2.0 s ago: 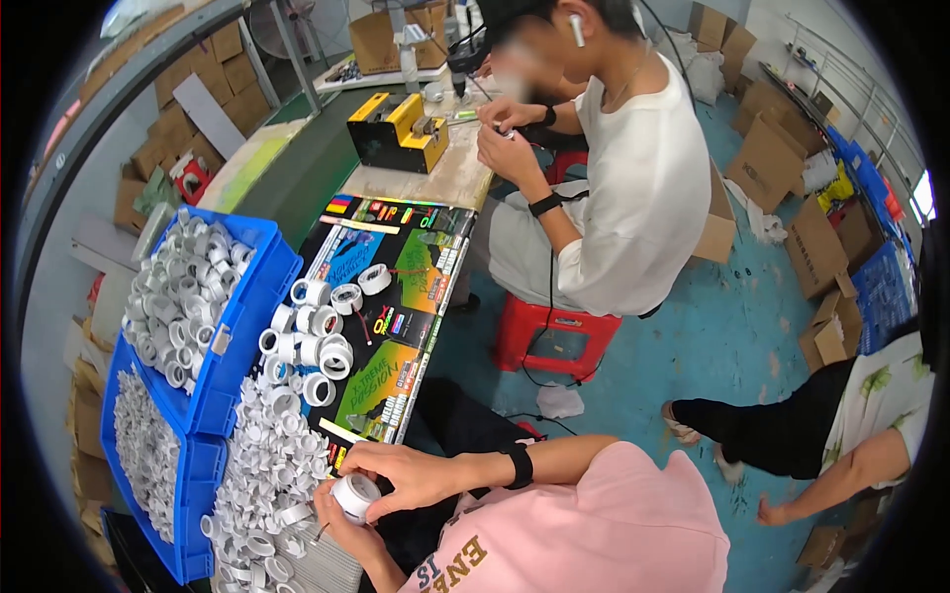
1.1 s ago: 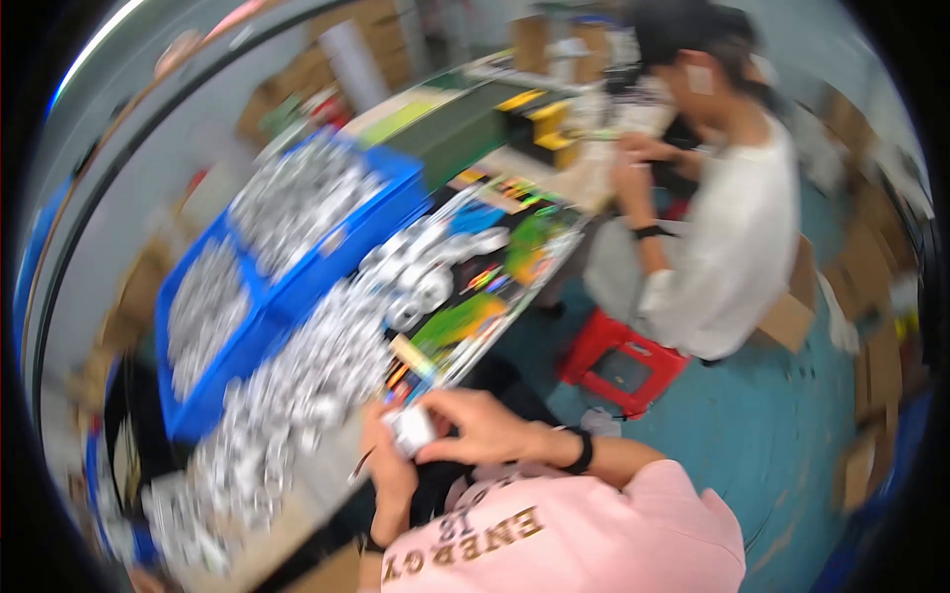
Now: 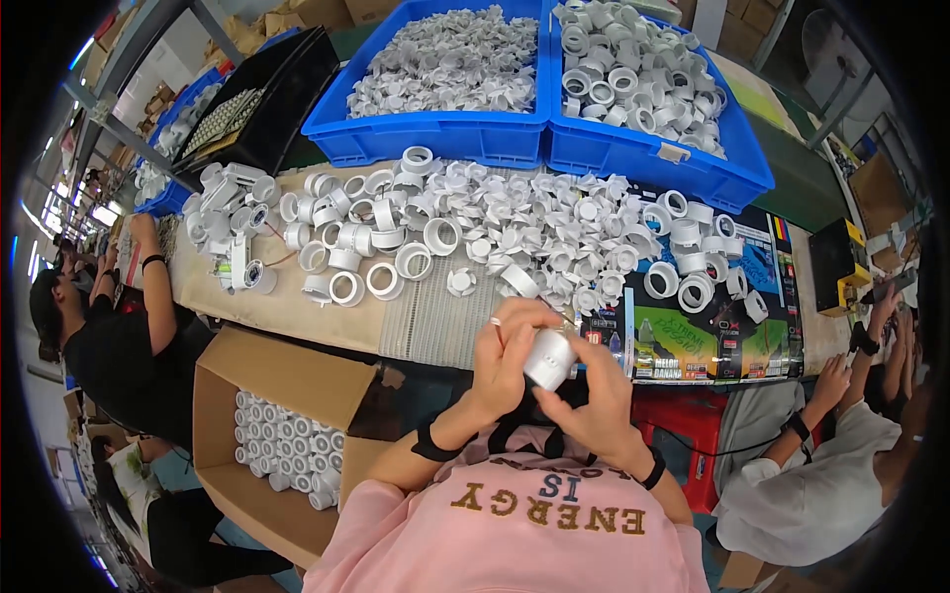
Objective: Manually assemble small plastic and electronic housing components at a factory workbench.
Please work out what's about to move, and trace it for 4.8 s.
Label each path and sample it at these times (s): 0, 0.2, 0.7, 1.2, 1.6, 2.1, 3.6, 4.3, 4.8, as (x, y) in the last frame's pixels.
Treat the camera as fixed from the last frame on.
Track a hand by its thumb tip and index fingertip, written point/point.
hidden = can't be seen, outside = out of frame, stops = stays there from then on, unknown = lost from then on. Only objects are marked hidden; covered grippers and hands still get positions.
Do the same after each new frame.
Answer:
white cylindrical housing with wire: (548, 359) (545, 368) (496, 343) (287, 330) (271, 280) (247, 267) stops
white housing half with red wire: (756, 307) (756, 307) (756, 307) (756, 307) (756, 307) (756, 307) (661, 349) (600, 342) (573, 365)
left hand: (521, 320)/(548, 309) (519, 319)/(555, 343) (470, 299)/(507, 308) (305, 334)/(276, 326) (282, 290)/(254, 274) (289, 276)/(270, 253) (579, 300)/(571, 297) (588, 310)/(606, 297) (546, 339)/(593, 316)
right hand: (541, 388)/(570, 339) (534, 395)/(565, 346) (504, 382)/(528, 330) (628, 343)/(626, 333) (617, 340)/(615, 335) (619, 347)/(616, 342) (658, 368)/(666, 325) (592, 364)/(611, 312) (566, 394)/(583, 332)

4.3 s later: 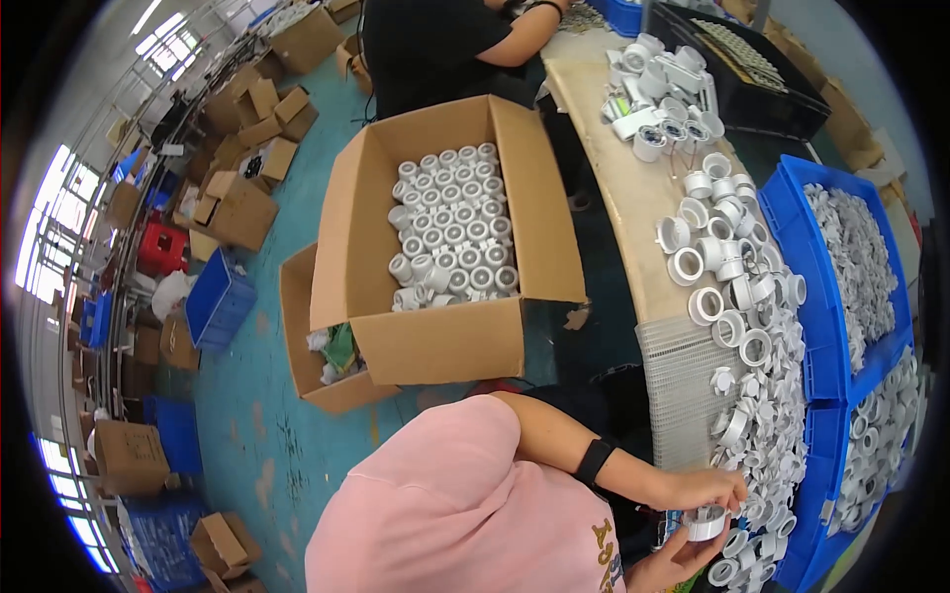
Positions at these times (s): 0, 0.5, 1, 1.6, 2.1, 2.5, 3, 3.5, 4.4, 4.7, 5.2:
white housing half with red wire: (705, 523) (716, 510) (733, 543) (694, 563) (695, 541) (695, 530) (722, 535) (726, 528) (733, 552) (742, 503) (726, 522)
white plastic ring cover: (722, 572) (722, 572) (722, 572) (722, 572) (722, 572) (719, 569) (675, 552) (683, 534) (674, 535) (712, 490) (692, 501)
small white tabbed insert: hidden (684, 490) (689, 504) (665, 505) (646, 506) (657, 501) (675, 524) (676, 512) hidden hidden hidden
left hand: (724, 501)/(732, 510) (711, 484)/(724, 509) (713, 503)/(716, 525) (727, 515)/(725, 530) (656, 503)/(676, 506) (680, 485)/(669, 507) (689, 507)/(690, 512) (703, 497)/(689, 501) (696, 524)/(697, 519) (734, 464)/(721, 480) (740, 468)/(703, 494)
right hand: (689, 525)/(726, 521) (658, 514)/(710, 506) (661, 519)/(703, 519) (659, 518)/(711, 538) (675, 544)/(679, 531) (714, 576)/(715, 588) (685, 555)/(702, 543) (664, 538)/(702, 534) (637, 530)/(689, 531) (670, 501)/(723, 514) (658, 498)/(706, 510)

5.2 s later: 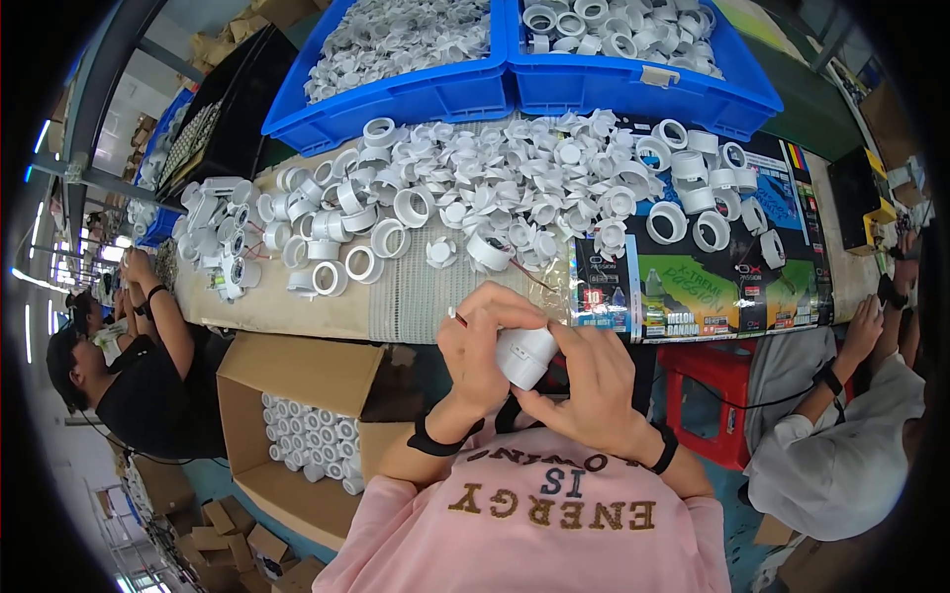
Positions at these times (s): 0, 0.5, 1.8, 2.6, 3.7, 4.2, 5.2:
white housing half with red wire: (517, 363) (513, 332) (247, 283) stops
white plastic ring cover: (533, 347) (534, 311) hidden hidden hidden hidden hidden
white round housing shell: hidden hidden hidden (484, 263) (611, 326) (597, 425) (591, 404)
small white tabbed insert: hidden hidden hidden hidden (634, 336) (637, 367) (638, 424)
left hand: (474, 309)/(537, 323) (517, 348)/(501, 307) (358, 213)/(329, 180) (482, 294)/(474, 232) (626, 366)/(618, 269) (601, 431)/(622, 384) (589, 414)/(610, 341)
right hand: (526, 380)/(557, 324) (524, 363)/(548, 311) (637, 310)/(634, 303) (597, 329)/(610, 292) (629, 370)/(663, 302) (602, 414)/(596, 362) (631, 402)/(615, 375)

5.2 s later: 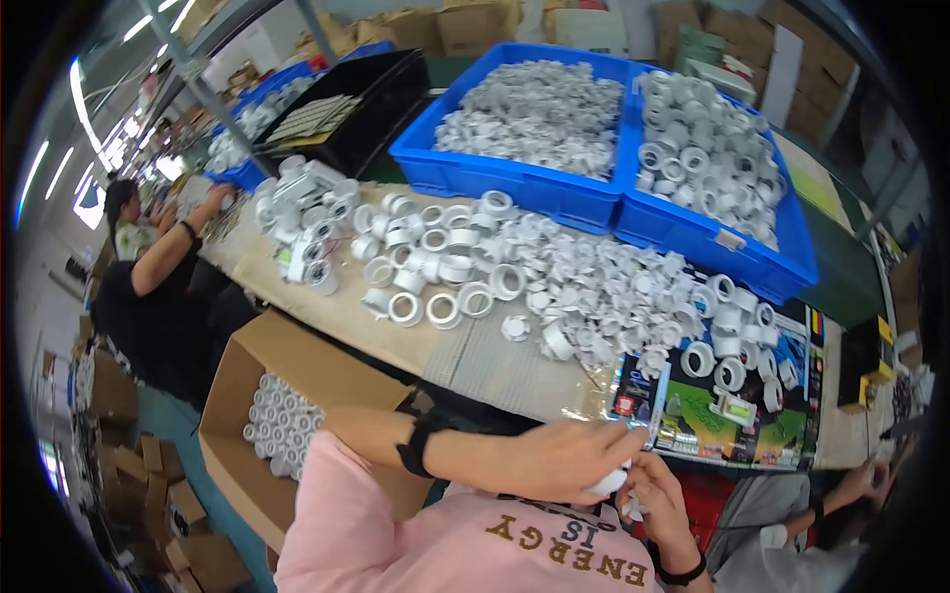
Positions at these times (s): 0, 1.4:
left hand: (601, 489)/(638, 434) (614, 424)/(619, 419)
right hand: (633, 489)/(625, 467) (647, 521)/(650, 514)

